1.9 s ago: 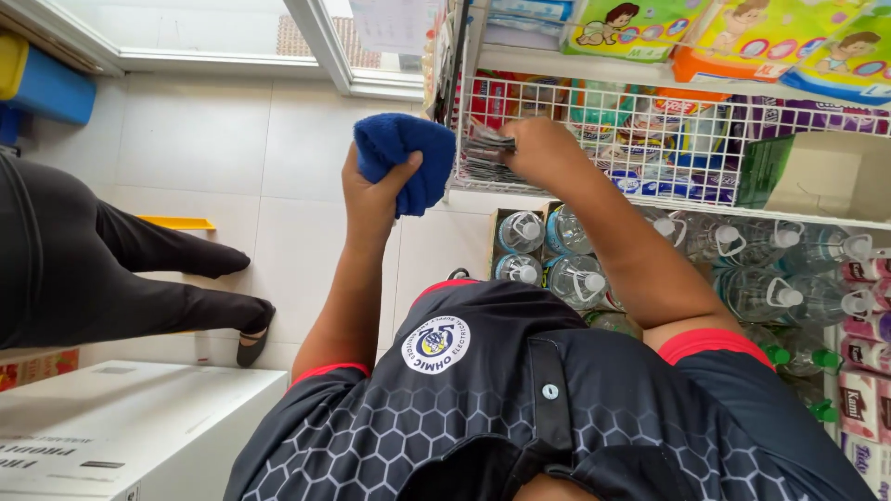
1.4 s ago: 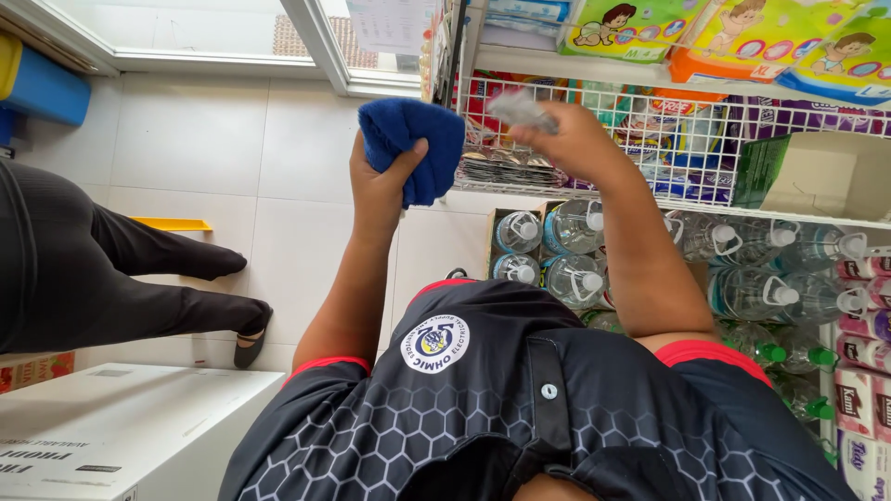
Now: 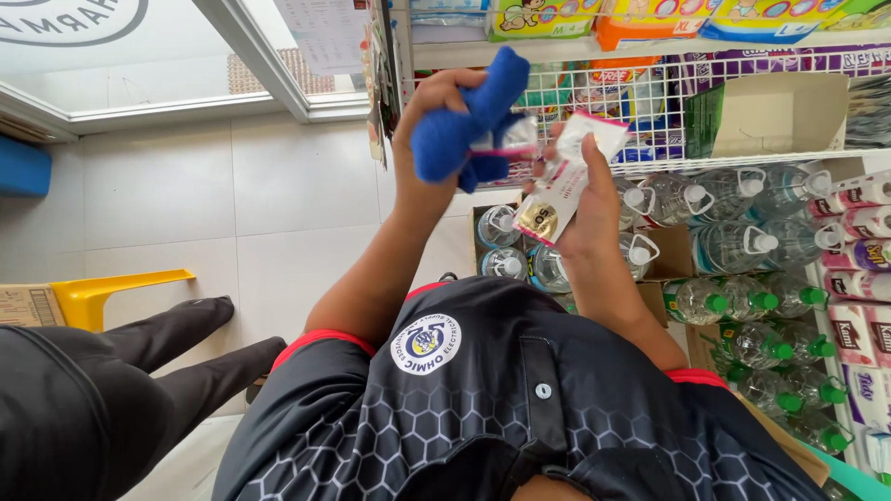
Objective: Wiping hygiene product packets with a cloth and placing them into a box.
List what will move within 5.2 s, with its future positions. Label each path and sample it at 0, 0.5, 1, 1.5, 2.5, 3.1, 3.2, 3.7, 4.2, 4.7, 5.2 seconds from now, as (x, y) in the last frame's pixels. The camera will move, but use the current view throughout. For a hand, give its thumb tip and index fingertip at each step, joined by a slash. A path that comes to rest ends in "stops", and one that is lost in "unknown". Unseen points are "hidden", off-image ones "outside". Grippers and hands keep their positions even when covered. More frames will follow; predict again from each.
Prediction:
blue cloth: (468, 122) (458, 182) (547, 166) (489, 163) (478, 208) (389, 176) (392, 175) (408, 168) (419, 193) (477, 144) (466, 129)
white and pink Dove sachet strip: (565, 178) (547, 184) (591, 147) (585, 174) (525, 207) (522, 108) (509, 110) (499, 131) hidden hidden hidden
white and pink Dove sachet strip: hidden hidden hidden hidden hidden hidden hidden hidden (510, 113) (540, 132) (502, 191)
left hand: (488, 133)/(471, 110) (488, 225)/(479, 180) (573, 236)/(585, 144) (460, 138)/(481, 117) (502, 178)/(512, 187) (373, 149)/(395, 143) (377, 151)/(396, 145) (397, 148)/(410, 142) (424, 183)/(430, 169) (504, 201)/(462, 103) (502, 149)/(481, 74)
right hand: (592, 138)/(559, 130) (551, 159)/(540, 146) (556, 181)/(555, 156) (602, 167)/(600, 137) (531, 216)/(525, 185) (551, 125)/(536, 96) (537, 130)/(522, 102) (509, 146)/(505, 133) (512, 129)/(499, 118) (570, 103)/(520, 91) (509, 176)/(484, 172)

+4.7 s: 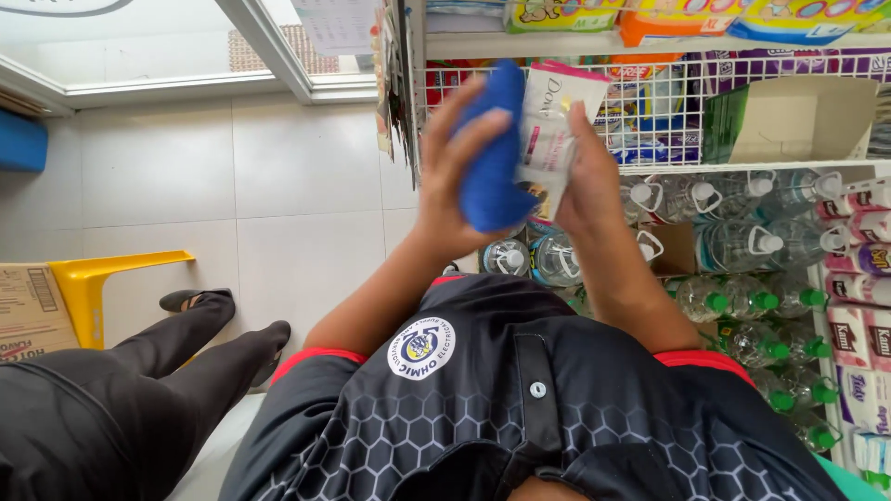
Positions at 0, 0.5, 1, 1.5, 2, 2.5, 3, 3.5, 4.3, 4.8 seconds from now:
blue cloth: (493, 150) (480, 135) (460, 154) (510, 223) (544, 190) (513, 178) (489, 186) (472, 193) (432, 165) (437, 164)
white and pink Dove sachet strip: (554, 136) (515, 196) (550, 173) (551, 154) (582, 163) (599, 161) (545, 156) (541, 189) (511, 115) hidden
left hand: (521, 207)/(477, 109) (517, 154)/(495, 79) (501, 163)/(488, 124) (521, 250)/(531, 221) (577, 235)/(575, 157) (541, 179)/(544, 136) (516, 159)/(519, 154) (495, 164)/(505, 161) (425, 137)/(435, 132) (431, 139)/(441, 129)
right hand: (584, 107)/(533, 95) (522, 181)/(496, 177) (575, 157)/(565, 131) (568, 158)/(552, 138) (545, 203)/(545, 176) (613, 169)/(598, 157) (633, 174)/(662, 122) (558, 174)/(551, 161) (536, 126)/(510, 102) (502, 129)/(486, 120)

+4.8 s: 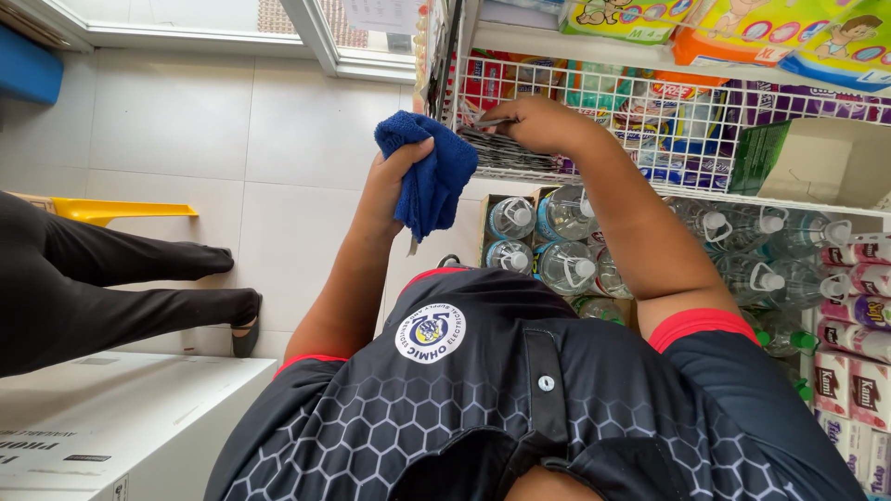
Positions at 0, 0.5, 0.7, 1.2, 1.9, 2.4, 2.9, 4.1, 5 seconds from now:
blue cloth: (430, 168) (421, 168) (426, 128) (505, 146) (493, 127) (582, 193) (395, 196) (440, 224) (782, 358)
white and pink Dove sachet: (490, 122) (515, 80) (545, 112) (520, 215) (590, 167) (666, 115) (506, 119) hidden hidden
left hand: (423, 144)/(433, 134) (417, 146)/(426, 133) (442, 141)/(412, 77) (540, 175)/(518, 97) (527, 157)/(502, 83) (574, 258)/(606, 233) (366, 190)/(399, 173) (412, 222)/(448, 200) (788, 345)/(783, 295)
right hand: (496, 131)/(479, 123) (510, 91)/(511, 72) (566, 65)/(516, 66) (550, 175)/(509, 152) (608, 132)/(591, 156) (657, 106)/(634, 117) (521, 119)/(524, 110) (524, 175)/(510, 152) (791, 367)/(813, 367)

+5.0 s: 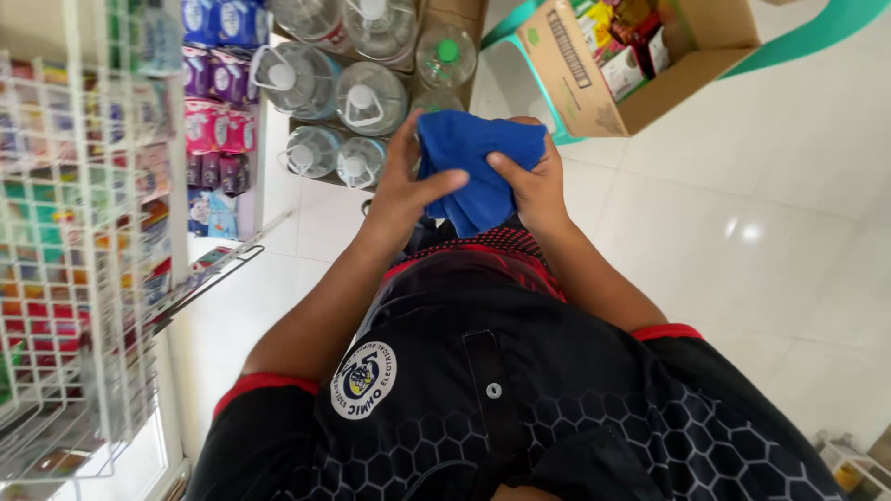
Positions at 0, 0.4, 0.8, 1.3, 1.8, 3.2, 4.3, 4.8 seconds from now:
blue cloth: (476, 164) (522, 109) (511, 85) (499, 91) (501, 77) (326, 121) (319, 360) (301, 262)
stack of pink Pantene sachets: hidden (560, 32) (560, 32) (560, 32) (550, 21) (421, 186) (346, 210) (360, 214)
pink Pantene sachet: hidden hidden hidden hidden hidden hidden (340, 206) (389, 230)
left hand: (458, 176)/(423, 111) (505, 125)/(500, 88) (493, 105)/(492, 71) (486, 110)/(480, 83) (489, 97)/(485, 67) (380, 135)/(282, 89) (355, 309)/(326, 326) (386, 241)/(298, 239)
right hand: (490, 156)/(503, 127) (617, 66)/(592, 89) (581, 78)/(578, 92) (564, 68)/(540, 44) (562, 61)/(556, 55) (420, 138)/(399, 111) (347, 193)/(317, 191) (353, 208)/(318, 187)

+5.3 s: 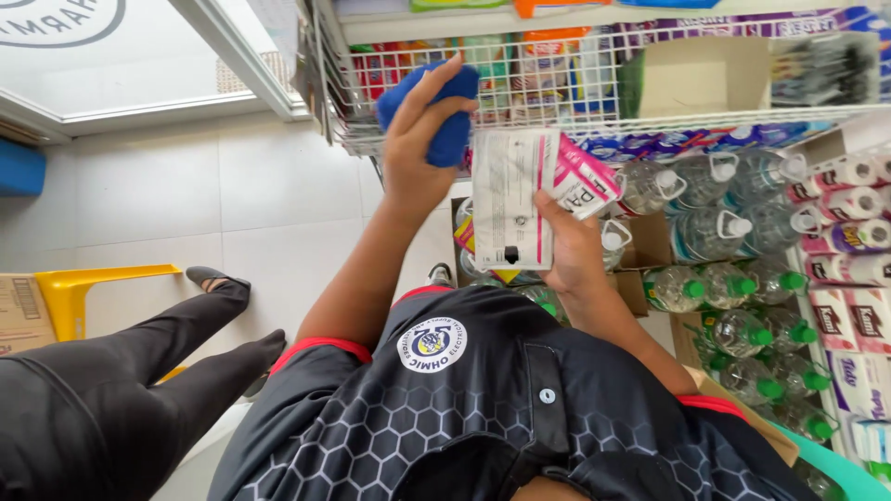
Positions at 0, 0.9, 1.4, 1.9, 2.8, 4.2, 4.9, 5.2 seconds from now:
blue cloth: (434, 111) (441, 158) (369, 54) (399, 36) (511, 23) (417, 73) (418, 106) (526, 121)
stack of pink Pantene sachets: (582, 188) (561, 132) (597, 135) (593, 136) (549, 132) (536, 113) (597, 49) (575, 35)
pink Pantene sachet: (514, 198) (502, 112) hidden hidden hidden hidden hidden hidden
pink Pantene sachet: hidden hidden hidden hidden hidden (497, 49) (537, 83) (506, 39)
left hand: (467, 134)/(471, 111) (536, 151)/(481, 98) (459, 101)/(468, 89) (445, 117)/(481, 93) (528, 69)/outside (444, 61)/(409, 20) (466, 155)/(437, 65) (579, 194)/(578, 98)
right hand: (538, 197)/(534, 170) (567, 122)/(539, 93) (647, 100)/(608, 72) (631, 101)/(592, 73) (588, 89)/(534, 67) (574, 61)/(534, 51) (569, 55)/(527, 35) (568, 82)/(530, 53)

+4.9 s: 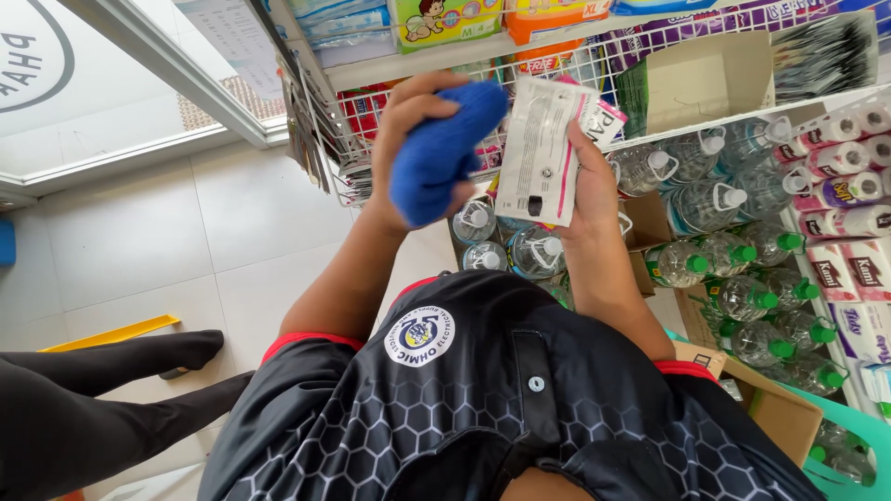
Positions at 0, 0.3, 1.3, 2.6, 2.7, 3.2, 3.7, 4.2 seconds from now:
blue cloth: (443, 153) (534, 176) (542, 154) (469, 154) (447, 152) (527, 205) (614, 162) (596, 171)
stack of pink Pantene sachets: (596, 125) (576, 113) (594, 143) (596, 179) (606, 177) (550, 226) (611, 226) (600, 238)
pink Pantene sachet: (543, 150) (516, 113) (516, 114) (506, 152) (488, 133) (500, 138) (481, 132) hidden
left hand: (481, 197)/(462, 122) (581, 243)/(580, 158) (592, 225)/(599, 145) (504, 148)/(500, 126) (479, 127)/(478, 93) (480, 119)/(485, 92) (455, 125)/(459, 109) (495, 146)/(471, 144)
right hand: (571, 128)/(535, 111) (570, 151)/(537, 126) (574, 159)/(552, 134) (630, 158)/(586, 133) (628, 154)/(594, 134) (528, 185)/(520, 162) (634, 178)/(629, 140) (616, 196)/(610, 151)

